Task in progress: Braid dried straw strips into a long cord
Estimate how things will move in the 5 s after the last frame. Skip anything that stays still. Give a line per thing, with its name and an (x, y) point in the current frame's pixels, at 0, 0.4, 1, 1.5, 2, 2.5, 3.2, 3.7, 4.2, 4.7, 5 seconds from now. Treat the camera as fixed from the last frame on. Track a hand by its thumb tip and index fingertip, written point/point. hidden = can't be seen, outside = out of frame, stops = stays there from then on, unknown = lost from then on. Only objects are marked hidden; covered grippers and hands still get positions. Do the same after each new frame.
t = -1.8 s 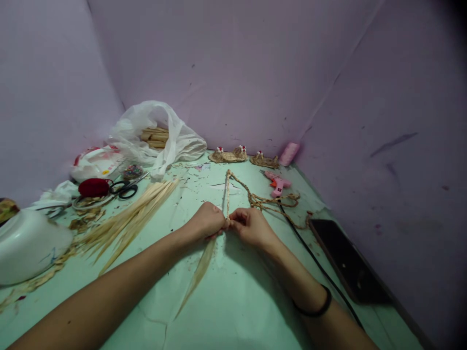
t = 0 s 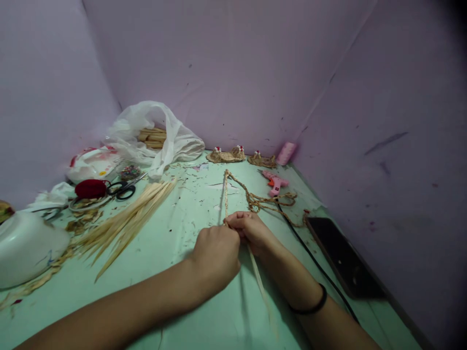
long dried straw strip: hidden hidden hidden hidden hidden hidden (132, 208) (181, 242) (174, 249) (171, 276) (181, 280)
left hand: (231, 250)/(234, 249) (228, 222)/(228, 228) (225, 230)/(220, 227) (227, 227)/(221, 225) (223, 229)/(220, 231) (183, 196)/(182, 200) (167, 189)/(167, 189) (207, 232)/(208, 234) (205, 225)/(203, 231) (214, 230)/(205, 235) (215, 230)/(210, 231)
right hand: (229, 226)/(227, 224) (227, 222)/(230, 224) (232, 232)/(231, 236) (229, 227)/(232, 236) (224, 224)/(233, 230) (221, 226)/(226, 230) stops

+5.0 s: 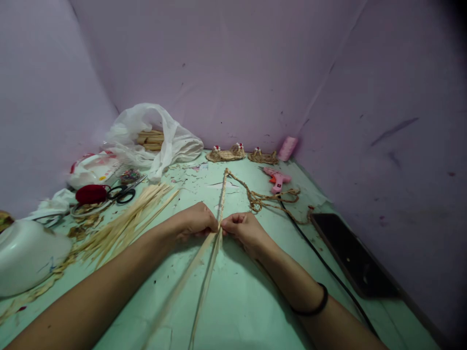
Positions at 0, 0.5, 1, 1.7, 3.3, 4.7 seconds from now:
long dried straw strip: (181, 284) (251, 289) (260, 291) (261, 286) hidden hidden
left hand: (215, 231)/(210, 232) (228, 231)/(213, 231) (229, 232)/(215, 234) (222, 231)/(218, 238) (224, 228)/(222, 235) (230, 257)/(224, 259)
right hand: (220, 225)/(223, 231) (224, 226)/(225, 227) (224, 223)/(226, 226) (223, 229)/(224, 230) (224, 243)/(221, 251) (220, 230)/(220, 233)

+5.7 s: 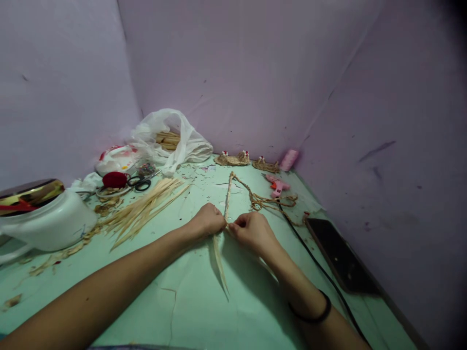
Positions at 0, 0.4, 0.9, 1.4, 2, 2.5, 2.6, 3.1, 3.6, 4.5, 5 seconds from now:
left hand: (221, 227)/(221, 227) (225, 225)/(220, 226) (224, 225)/(222, 227) (231, 242)/(229, 245) (229, 230)/(225, 233) (225, 231)/(221, 230) (225, 231)/(222, 230) (226, 229)/(223, 232) (222, 235)/(218, 241) (229, 232)/(224, 235) (226, 232)/(221, 233)
right hand: (232, 227)/(232, 235) (224, 234)/(226, 239) (226, 222)/(228, 228) (227, 226)/(227, 225) (227, 227)/(227, 228) (232, 232)/(230, 236) (229, 235)/(227, 241) (235, 220)/(234, 223) (229, 231)/(231, 232) (226, 233)/(228, 231) (231, 242)/(227, 247)

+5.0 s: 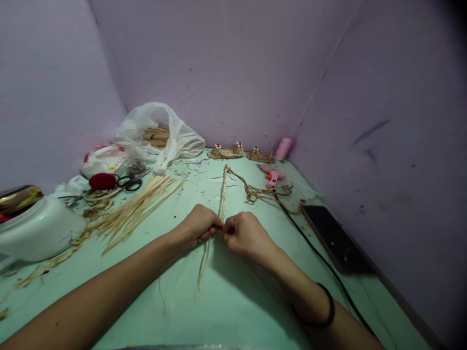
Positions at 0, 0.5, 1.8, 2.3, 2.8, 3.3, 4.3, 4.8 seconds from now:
long dried straw strip: hidden hidden (135, 211) (156, 229) (172, 270) (196, 282) (201, 290) (194, 283)
left hand: (221, 227)/(216, 228) (225, 227)/(218, 229) (177, 196)/(177, 195) (199, 214)/(200, 216) (214, 224)/(212, 220) (225, 232)/(210, 229) (218, 224)/(217, 228) (216, 221)/(213, 226)
right hand: (226, 236)/(223, 242) (227, 219)/(226, 221) (221, 225)/(224, 230) (221, 221)/(224, 225) (220, 216)/(223, 223) stops

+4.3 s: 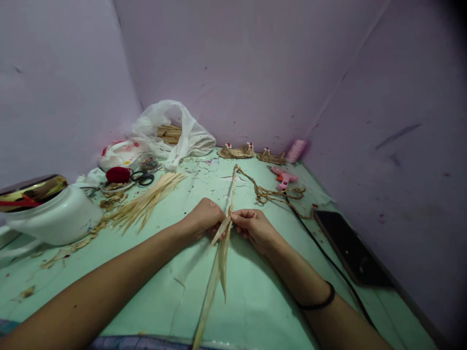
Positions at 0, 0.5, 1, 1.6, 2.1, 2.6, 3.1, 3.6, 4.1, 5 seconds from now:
long dried straw strip: (211, 287) (203, 278) (203, 254) (221, 278) (157, 263) (147, 273) (315, 256) (301, 280) (269, 273) (269, 286)

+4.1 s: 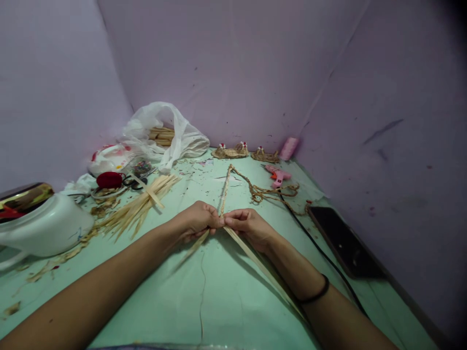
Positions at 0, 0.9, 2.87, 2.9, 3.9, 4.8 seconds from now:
long dried straw strip: (264, 272) (265, 285) hidden hidden hidden hidden
right hand: (224, 222)/(222, 223) (227, 225)/(226, 228) (221, 224)/(223, 228) (221, 224)/(223, 228) (223, 222)/(223, 230) (224, 241)/(223, 251)

